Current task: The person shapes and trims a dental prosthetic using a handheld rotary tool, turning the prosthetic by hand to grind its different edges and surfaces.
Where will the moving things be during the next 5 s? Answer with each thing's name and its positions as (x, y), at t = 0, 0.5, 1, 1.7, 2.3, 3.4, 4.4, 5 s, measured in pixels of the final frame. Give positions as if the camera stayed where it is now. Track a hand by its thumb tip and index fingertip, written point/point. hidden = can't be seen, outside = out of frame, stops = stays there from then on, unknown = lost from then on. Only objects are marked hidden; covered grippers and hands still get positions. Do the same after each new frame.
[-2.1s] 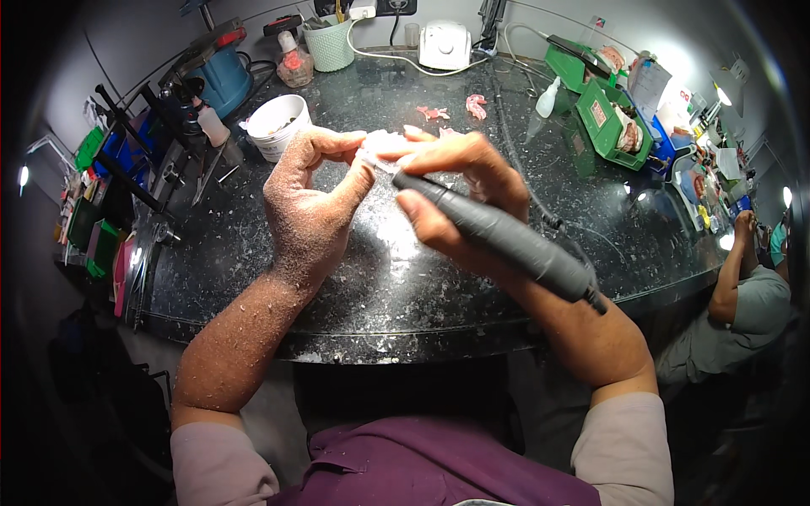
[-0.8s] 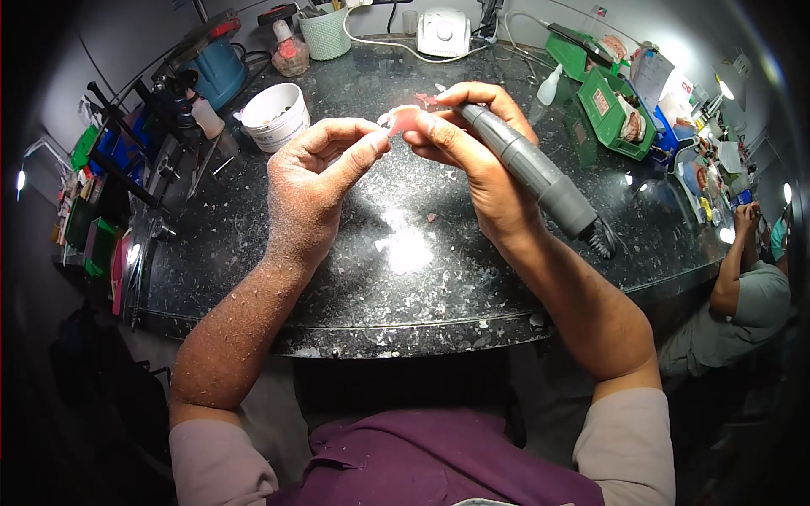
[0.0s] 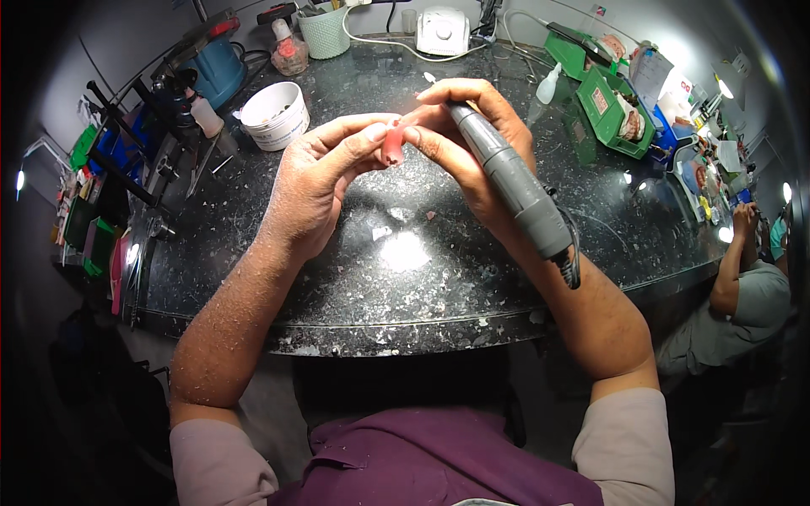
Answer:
dark grey handheld rotary tool: (509, 180) (511, 192) (503, 206) (502, 206) (501, 202) (584, 119) (481, 87) (560, 96)
pink partial denture with metal clasps: (392, 143) (386, 131) (381, 140) (388, 143) (388, 142) (374, 132) (410, 150) (410, 150)
left hand: (372, 128)/(392, 117) (345, 118)/(378, 125) (347, 121)/(378, 130) (351, 123)/(389, 127) (353, 123)/(388, 119) (372, 139)/(374, 113) (380, 123)/(375, 155) (379, 133)/(378, 118)
right hand: (417, 132)/(422, 100) (429, 143)/(435, 101) (418, 158)/(427, 126) (413, 161)/(424, 125) (412, 164)/(423, 127) (527, 53)/(515, 56) (485, 80)/(489, 65) (524, 69)/(536, 80)

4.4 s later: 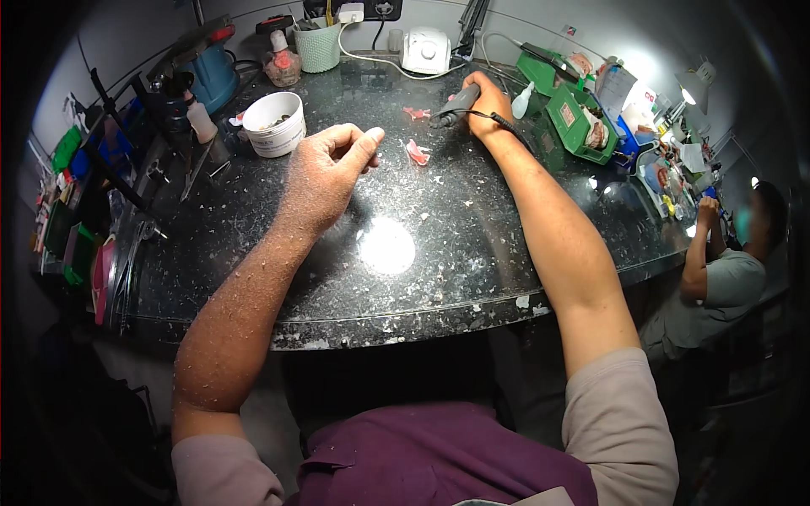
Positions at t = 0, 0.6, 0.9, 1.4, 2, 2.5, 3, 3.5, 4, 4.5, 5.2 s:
dark grey handheld rotary tool: (458, 104) (531, 112) (477, 130) (489, 135) (488, 188) (484, 193) (482, 190) (480, 200) (485, 198) (490, 194) (500, 193)
small pink denture piece: (468, 107) (468, 107) (470, 123) (413, 146) (391, 128) (389, 130) (391, 129) (389, 132) (391, 131) (391, 128) (400, 134)
left hand: (380, 134)/(373, 163) (378, 143)/(376, 129) (374, 142)/(374, 130) (371, 141)/(388, 147) (354, 124)/(371, 130) (357, 128)/(372, 134) (359, 128)/(370, 134) (353, 124)/(371, 129) (356, 126)/(370, 133) (358, 127)/(370, 133) (382, 141)/(396, 137)
right hand: (462, 97)/(466, 84) (500, 88)/(510, 98) (483, 124)/(491, 114) (420, 121)/(431, 126) (416, 160)/(424, 133) (414, 160)/(425, 136) (412, 161)/(420, 137) (414, 169)/(423, 142) (417, 166)/(425, 140) (422, 160)/(431, 133) (430, 159)/(438, 132)

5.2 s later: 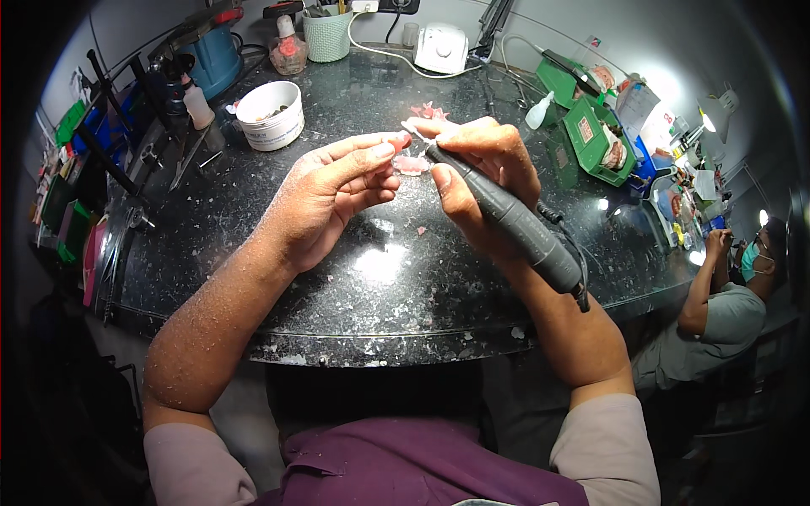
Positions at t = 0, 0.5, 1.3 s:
right hand: (433, 170)/(445, 141) (425, 178)/(431, 150) (419, 179)/(428, 153)

